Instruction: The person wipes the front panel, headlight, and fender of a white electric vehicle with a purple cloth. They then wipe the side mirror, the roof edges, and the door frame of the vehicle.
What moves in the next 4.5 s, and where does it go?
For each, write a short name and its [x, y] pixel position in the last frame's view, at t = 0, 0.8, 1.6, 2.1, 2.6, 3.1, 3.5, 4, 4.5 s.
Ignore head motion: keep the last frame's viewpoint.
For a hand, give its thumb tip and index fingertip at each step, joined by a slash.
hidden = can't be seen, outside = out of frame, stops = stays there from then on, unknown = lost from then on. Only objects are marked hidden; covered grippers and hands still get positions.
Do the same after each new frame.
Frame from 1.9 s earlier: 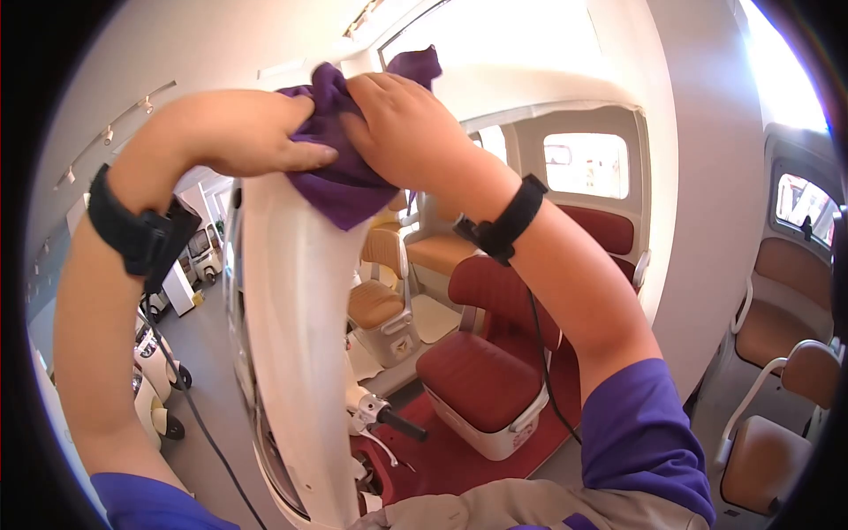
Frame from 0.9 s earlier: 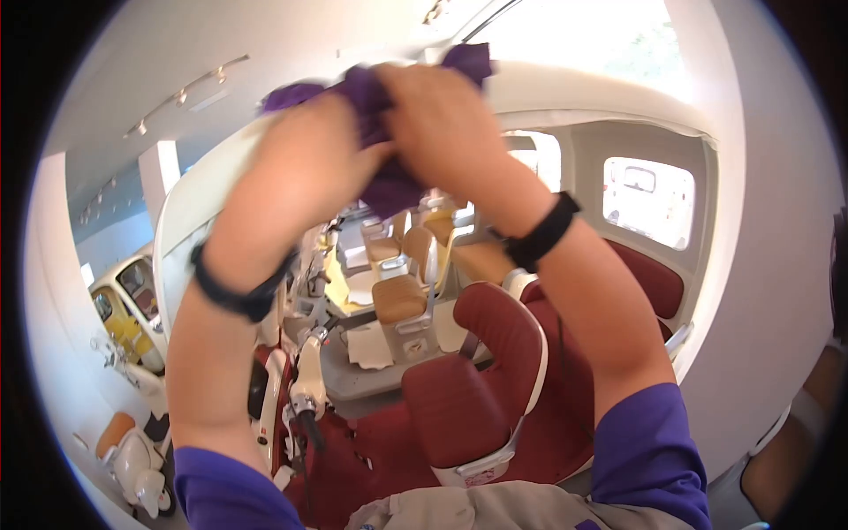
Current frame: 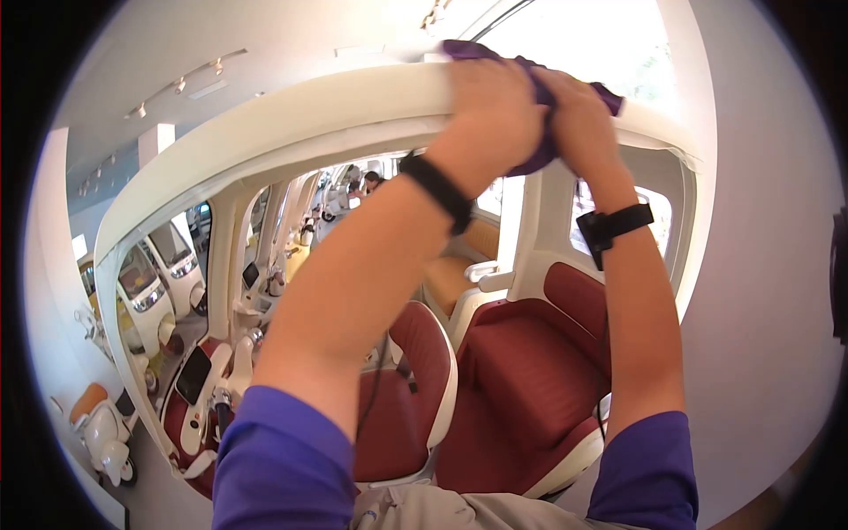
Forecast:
purple cloth: [541, 106] [549, 96] [600, 123] [630, 131] [289, 140] [104, 275] [147, 220] [229, 178] [509, 131]
left hand: [533, 104]/[500, 72] [545, 84]/[525, 77] [582, 121]/[581, 81] [614, 123]/[621, 102] [262, 159]/[263, 119] [95, 272]/[96, 238] [142, 202]/[146, 182] [226, 162]/[226, 128] [497, 108]/[494, 70]
right hand: [556, 101]/[538, 71] [559, 86]/[548, 69] [621, 132]/[627, 118] [624, 153]/[632, 142] [310, 149]/[314, 128] [109, 281]/[102, 271] [131, 199]/[122, 185] [241, 168]/[215, 145] [534, 124]/[535, 95]

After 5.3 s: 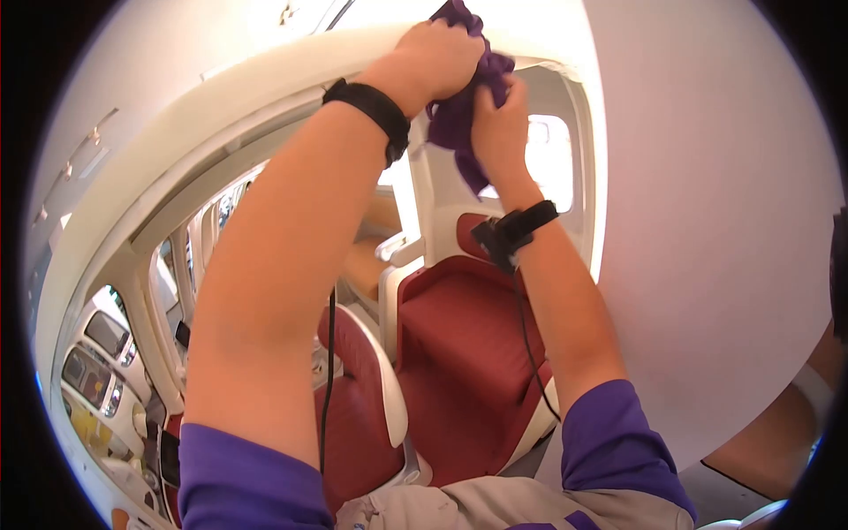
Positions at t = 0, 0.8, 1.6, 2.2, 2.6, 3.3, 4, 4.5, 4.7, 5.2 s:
purple cloth: [468, 95] [61, 297] hidden [134, 509] [109, 491] [118, 494] [120, 495] [150, 512] [166, 523] [146, 504]
left hand: [460, 61]/[468, 49] [60, 296]/[63, 295] [108, 491]/[100, 477] [148, 513]/[137, 506] [127, 509]/[112, 490] [136, 511]/[116, 491] [134, 507]/[117, 487] [162, 525]/[151, 507] [169, 526]/[163, 515] [157, 522]/[147, 504]
right hand: [477, 84]/[494, 77] [50, 288]/[44, 267] unknown

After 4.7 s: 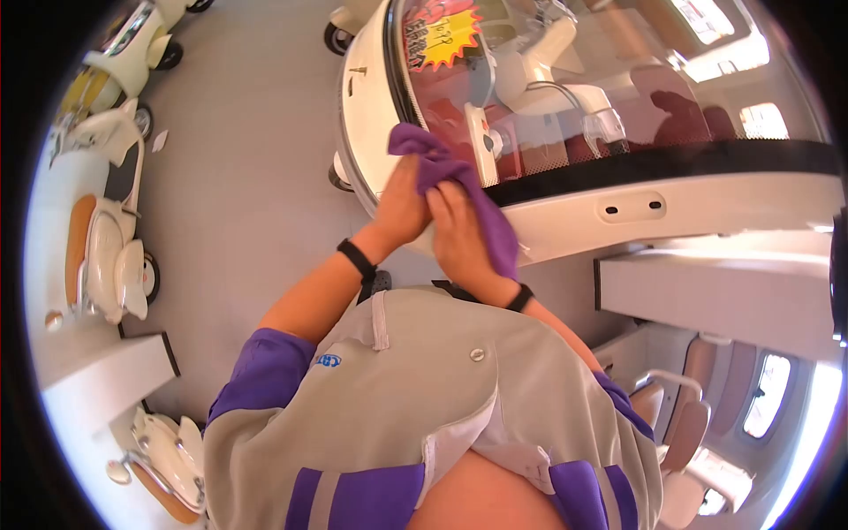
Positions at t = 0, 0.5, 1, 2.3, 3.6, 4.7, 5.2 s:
purple cloth: [453, 179] [541, 145] [535, 141] [534, 83] [421, 156] [530, 197] [470, 227]
left hand: [446, 185]/[452, 155] [518, 191]/[535, 143] [523, 189]/[544, 154] [502, 100]/[530, 77] [407, 172]/[434, 156] [505, 210]/[521, 161] [453, 245]/[485, 227]
right hand: [443, 219]/[437, 184] [535, 208]/[543, 179] [554, 204]/[554, 181] [531, 133]/[550, 107] [417, 188]/[422, 171] [522, 237]/[539, 233] [471, 262]/[480, 257]

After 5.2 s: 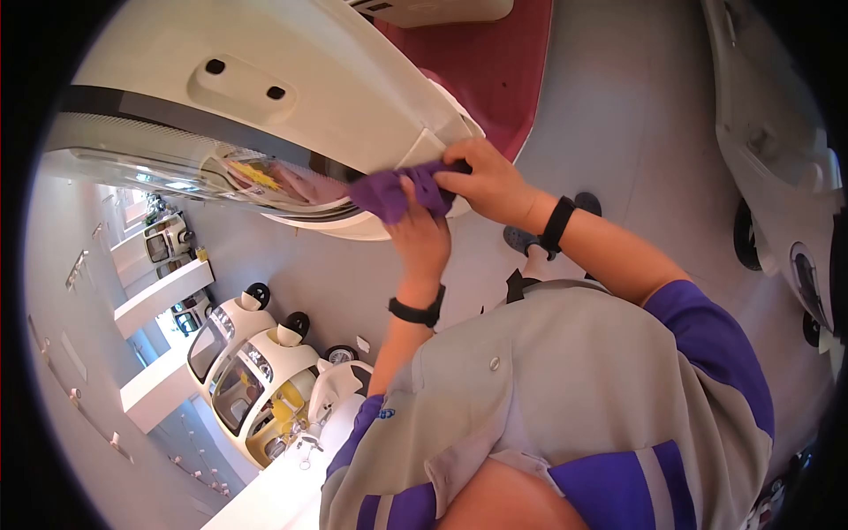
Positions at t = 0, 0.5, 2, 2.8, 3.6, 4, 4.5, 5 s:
purple cloth: [404, 189] [456, 192] [446, 191] [498, 178] [491, 164] [494, 171] [498, 193] [465, 244]
left hand: [436, 200]/[403, 175] [455, 208]/[465, 185] [453, 206]/[422, 188] [515, 186]/[502, 173] [511, 180]/[508, 173] [526, 189]/[511, 180] [495, 218]/[491, 216] [424, 278]/[433, 266]
right hand: [456, 189]/[443, 184] [488, 195]/[481, 178] [490, 187]/[481, 168] [502, 165]/[489, 165] [492, 152]/[484, 156] [514, 173]/[509, 170] [514, 183]/[507, 175] [496, 184]/[486, 181]

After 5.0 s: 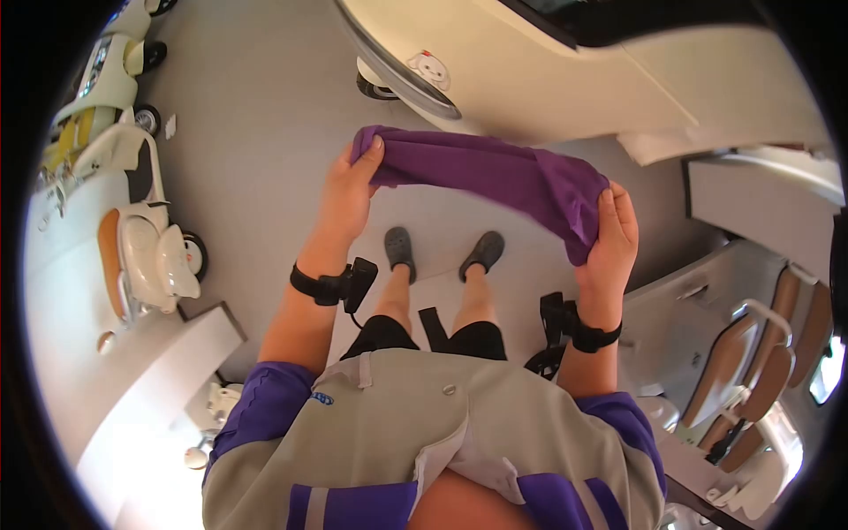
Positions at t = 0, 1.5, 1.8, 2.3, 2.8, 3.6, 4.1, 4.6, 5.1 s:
purple cloth: [490, 175] outside outside outside outside hidden hidden hidden hidden
left hand: [384, 137]/[401, 137] outside outside outside outside unknown
right hand: [602, 192]/[595, 175] outside outside outside outside unknown

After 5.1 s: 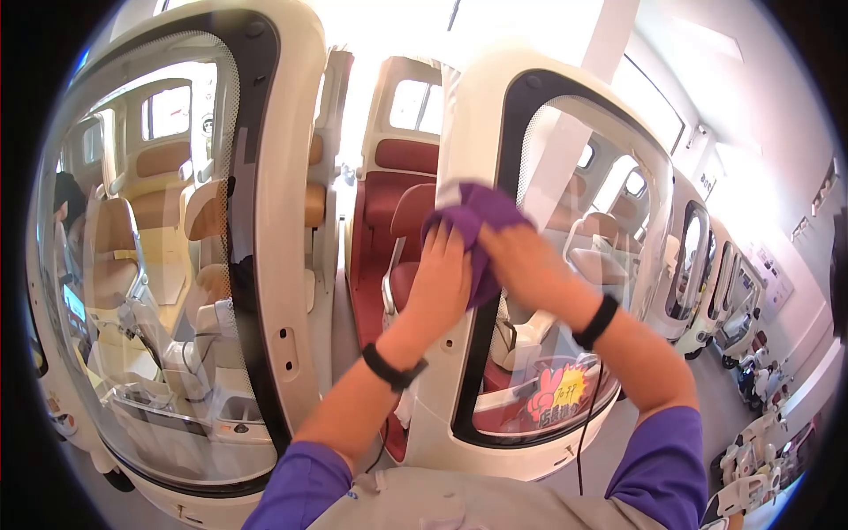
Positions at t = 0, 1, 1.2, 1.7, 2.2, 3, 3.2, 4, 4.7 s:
purple cloth: [477, 228] [470, 164] [449, 263] [436, 356] [438, 379] [449, 380] [439, 411] [434, 415] [518, 452]
left hand: [467, 260]/[462, 220] [459, 199]/[453, 166] [438, 301]/[431, 276] [427, 388]/[417, 358] [424, 402]/[418, 377] [439, 399]/[427, 374] [432, 424]/[422, 404] [421, 434]/[415, 410] [499, 479]/[504, 468]
right hand: [497, 264]/[478, 220] [480, 182]/[453, 130] [464, 303]/[430, 251] [444, 396]/[423, 357] [437, 408]/[423, 378] [441, 408]/[431, 382] [435, 437]/[426, 414] [432, 443]/[421, 421] [516, 472]/[515, 460]

